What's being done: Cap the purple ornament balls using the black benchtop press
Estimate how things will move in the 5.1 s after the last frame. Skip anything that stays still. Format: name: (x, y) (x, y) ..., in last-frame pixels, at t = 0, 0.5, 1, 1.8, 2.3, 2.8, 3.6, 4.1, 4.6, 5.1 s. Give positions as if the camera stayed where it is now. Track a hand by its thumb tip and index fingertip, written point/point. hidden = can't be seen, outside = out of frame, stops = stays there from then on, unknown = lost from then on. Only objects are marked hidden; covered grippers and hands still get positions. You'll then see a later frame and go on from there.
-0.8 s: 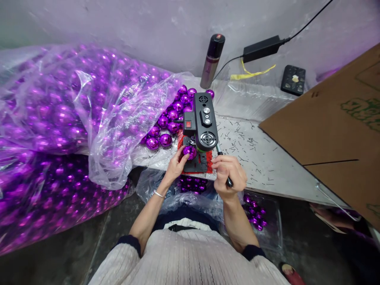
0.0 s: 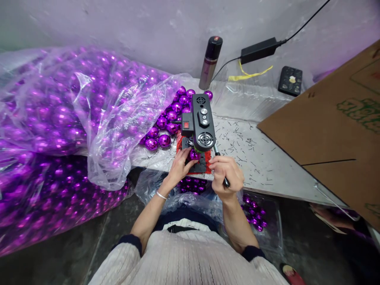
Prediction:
black press lever handle: (224, 176) (222, 177) (217, 177) (211, 176) (225, 173) (223, 175) (222, 176) (222, 175) (222, 176) (218, 177)
purple ornament ball: (194, 154) (196, 155) (195, 155) (195, 155) (186, 183) hidden hidden hidden hidden hidden
purple ornament ball: (164, 141) (164, 141) (164, 141) (164, 141) (164, 141) (164, 141) (170, 136) (184, 154) (193, 153) (195, 155)
left hand: (196, 160)/(193, 149) (199, 163)/(193, 148) (199, 163)/(193, 149) (199, 162)/(193, 148) (190, 190)/(182, 173) (198, 205)/(193, 209) (175, 142)/(171, 129) (185, 154)/(182, 146) (198, 160)/(191, 147) (199, 162)/(193, 148)
right hand: (216, 166)/(208, 168) (214, 169)/(207, 170) (212, 174)/(206, 174) (208, 175)/(203, 175) (219, 162)/(211, 171) (217, 165)/(210, 173) (216, 166)/(209, 172) (216, 166)/(209, 173) (215, 167)/(209, 173) (212, 172)/(206, 174)

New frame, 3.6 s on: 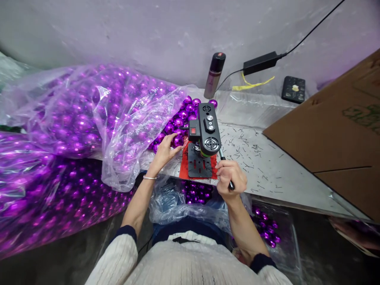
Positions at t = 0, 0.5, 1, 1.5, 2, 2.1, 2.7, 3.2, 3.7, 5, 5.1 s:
black press lever handle: (229, 179) (229, 179) (228, 180) (225, 181) (223, 181) (223, 181) (221, 181) (231, 177) stops
purple ornament ball: (176, 141) (190, 159) (199, 158) (200, 160) (200, 161) (200, 161) (200, 160) (200, 161) (191, 166) hidden hidden
left hand: (182, 147)/(178, 135) (191, 159)/(187, 151) (204, 165)/(197, 152) (205, 167)/(199, 153) (205, 168)/(199, 154) (205, 168)/(199, 154) (205, 167)/(199, 154) (205, 167)/(199, 154) (193, 172)/(186, 160) (165, 156)/(164, 150) (167, 151)/(164, 144)
right hand: (222, 169)/(215, 176) (222, 170)/(216, 176) (221, 170)/(215, 176) (218, 176)/(212, 177) (219, 178)/(212, 179) (219, 178)/(212, 179) (217, 179)/(210, 180) (225, 166)/(220, 178) stops

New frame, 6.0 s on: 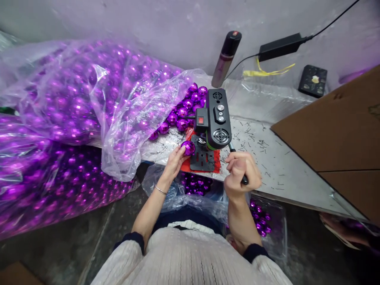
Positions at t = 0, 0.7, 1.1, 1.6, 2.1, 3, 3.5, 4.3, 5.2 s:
black press lever handle: (241, 172) (239, 174) (238, 174) (238, 174) (238, 174) (228, 176) (222, 176) (234, 173) (234, 176)
purple ornament ball: (188, 149) (202, 152) (204, 153) (195, 148) (203, 151) (205, 154) (204, 154) hidden hidden
purple ornament ball: (163, 128) (163, 128) (163, 128) (163, 128) (163, 128) (163, 128) (163, 128) (160, 131) (184, 144)
left hand: (186, 147)/(186, 146) (206, 158)/(199, 146) (207, 161)/(201, 147) (194, 150)/(192, 141) (205, 158)/(200, 145) (208, 162)/(203, 146) (208, 161)/(203, 146) (170, 133)/(166, 127) unknown
right hand: (236, 160)/(228, 172) (232, 163)/(224, 172) (233, 164)/(225, 173) (232, 163)/(224, 173) (230, 164)/(223, 172) (224, 174)/(216, 175) (219, 173)/(213, 175) (230, 165)/(221, 174) (228, 166)/(221, 173)

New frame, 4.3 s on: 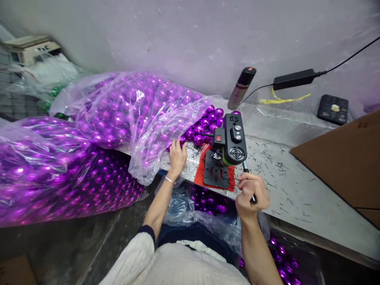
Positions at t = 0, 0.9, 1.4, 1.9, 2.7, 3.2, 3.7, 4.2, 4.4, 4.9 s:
black press lever handle: (251, 190) (251, 192) (255, 190) (253, 190) (243, 193) (250, 192) (253, 191) (251, 191) (256, 189) (260, 187)
purple ornament ball: (179, 143) (201, 157) (214, 166) (220, 168) (220, 168) (220, 169) hidden hidden hidden hidden
purple ornament ball: (198, 140) (198, 140) (198, 140) (198, 140) (198, 140) (198, 140) (198, 140) (199, 150) (200, 154) (218, 166)
right hand: (246, 181)/(237, 190) (244, 182)/(237, 188) (248, 179)/(240, 187) (246, 181)/(238, 187) (239, 190)/(231, 190) (246, 183)/(237, 189) (247, 181)/(239, 189) (245, 181)/(237, 188) (249, 178)/(241, 187) (255, 174)/(245, 184)

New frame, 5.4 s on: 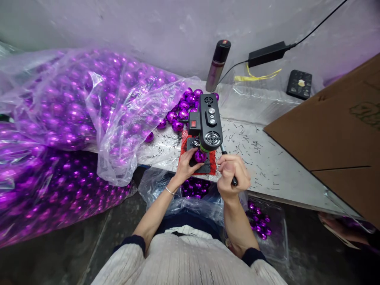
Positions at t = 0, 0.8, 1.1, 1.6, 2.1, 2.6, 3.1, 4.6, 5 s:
black press lever handle: (232, 173) (220, 174) (215, 178) (227, 178) (225, 178) (233, 176) (233, 175) hidden (230, 169)
purple ornament ball: (200, 156) (200, 157) (201, 157) (202, 177) hidden hidden hidden hidden hidden
purple ornament ball: (149, 137) (149, 137) (149, 137) (149, 137) (152, 132) (180, 149) (189, 166) hidden hidden
left hand: (204, 163)/(199, 148) (205, 164)/(199, 150) (204, 164)/(199, 149) (204, 189)/(195, 162) (157, 137)/(151, 125) (176, 147)/(180, 149) (186, 165)/(189, 161) (154, 137)/(152, 135) (166, 127)/(164, 119)
right hand: (226, 164)/(218, 173) (219, 176)/(212, 176) (216, 175)/(210, 176) (228, 162)/(220, 173) (224, 165)/(217, 175) (229, 160)/(220, 171) (221, 163)/(218, 164) (284, 218)/(277, 212) (227, 188)/(238, 185)

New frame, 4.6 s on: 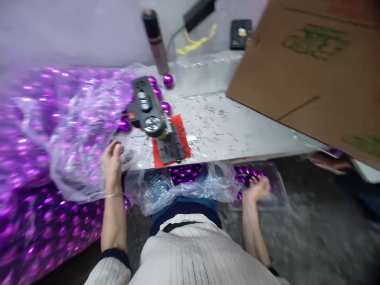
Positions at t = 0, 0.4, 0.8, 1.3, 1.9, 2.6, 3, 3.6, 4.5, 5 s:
black press lever handle: hidden (177, 149) (177, 149) (177, 149) (177, 149) (177, 149) (177, 149) (177, 149) (179, 151) (189, 159)
purple ornament ball: hidden (121, 124) (120, 125) (145, 156) (160, 146) (167, 145) (160, 143) (167, 145) (171, 145) (172, 145)
left hand: (119, 144)/(118, 142) (130, 129)/(126, 122) (129, 124)/(119, 120) (141, 156)/(144, 152) (165, 148)/(159, 142) (175, 149)/(166, 139) (165, 149)/(159, 139) (173, 151)/(164, 139) (179, 151)/(168, 138) (179, 151)/(169, 139)
right hand: (265, 173)/(260, 170) (197, 166)/(202, 160) (189, 163)/(187, 158) (156, 167)/(154, 154) (174, 172)/(171, 167) (189, 169)/(184, 164) (190, 169)/(183, 164) (191, 169)/(186, 160) (174, 158)/(170, 157) (182, 161)/(182, 162)

